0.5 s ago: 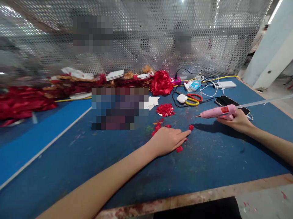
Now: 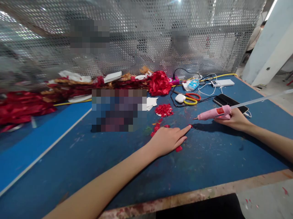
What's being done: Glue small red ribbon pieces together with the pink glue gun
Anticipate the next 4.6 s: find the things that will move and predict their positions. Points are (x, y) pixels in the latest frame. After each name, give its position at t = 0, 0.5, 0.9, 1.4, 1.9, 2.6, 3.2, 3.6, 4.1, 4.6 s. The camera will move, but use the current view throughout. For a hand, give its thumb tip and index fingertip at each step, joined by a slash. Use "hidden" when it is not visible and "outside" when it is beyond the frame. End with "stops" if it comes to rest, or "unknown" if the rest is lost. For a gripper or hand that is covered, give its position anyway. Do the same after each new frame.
left hand: (184, 137)/(189, 127) (184, 137)/(189, 127) (185, 136)/(189, 126) (182, 132)/(181, 133) (179, 123)/(172, 127) (173, 122)/(177, 118) (177, 116)/(178, 121) (169, 121)/(168, 116) (167, 109)/(180, 118) (179, 123)/(179, 118)
right hand: (215, 120)/(215, 119) (215, 121)/(214, 119) (214, 121)/(215, 120) (225, 112)/(222, 109) (224, 116)/(219, 110) (224, 115)/(219, 113) stops

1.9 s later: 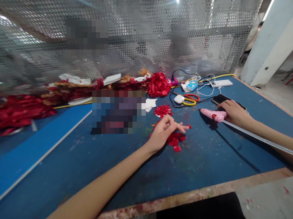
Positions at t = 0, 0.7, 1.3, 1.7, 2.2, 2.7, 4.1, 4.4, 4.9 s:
left hand: (177, 124)/(171, 127) (171, 123)/(176, 118) (175, 117)/(177, 122) (168, 122)/(167, 117) (165, 110)/(178, 119) (177, 124)/(178, 119) (179, 120)/(176, 128) (179, 118)/(175, 128) (183, 126)/(183, 124)
right hand: (222, 116)/(217, 110) (222, 115)/(218, 113) (222, 115)/(218, 113) (222, 115)/(218, 113) (222, 116)/(218, 113) (223, 115)/(219, 114) (187, 124)/(188, 124) (189, 124)/(188, 125) (189, 119)/(187, 122)

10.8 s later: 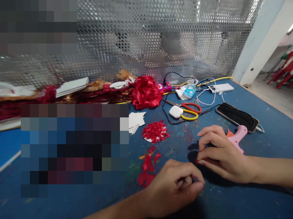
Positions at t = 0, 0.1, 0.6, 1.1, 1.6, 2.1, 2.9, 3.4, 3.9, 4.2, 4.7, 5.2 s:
small red ribbon piece: (197, 162) (199, 163) (198, 159) (198, 163) (198, 160) (198, 157) (202, 145) hidden hidden hidden hidden hidden
left hand: (199, 183)/(200, 191) (197, 176)/(198, 183) (203, 199)/(204, 205) (201, 209)/(202, 217) (203, 207)/(204, 214) (203, 207)/(204, 215) (202, 207)/(204, 210) (202, 207)/(204, 213) (201, 205)/(204, 211) (201, 206)/(204, 212) (201, 203)/(205, 210) (202, 203)/(204, 212)
right hand: (200, 160)/(198, 163) (199, 160)/(199, 164) (201, 155)/(201, 160) (202, 161)/(200, 165) (201, 159)/(199, 163) (200, 154)/(195, 155) (204, 145)/(192, 135) (199, 159)/(201, 151) (201, 190)/(206, 181) (202, 157)/(195, 164) (209, 138)/(204, 144) (202, 157)/(210, 146)

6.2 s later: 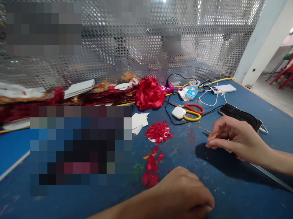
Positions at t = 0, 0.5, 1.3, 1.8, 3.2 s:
right hand: (208, 142)/(213, 136) (210, 138)/(210, 139) (211, 135)/(211, 139) (219, 134)/(229, 142) unknown

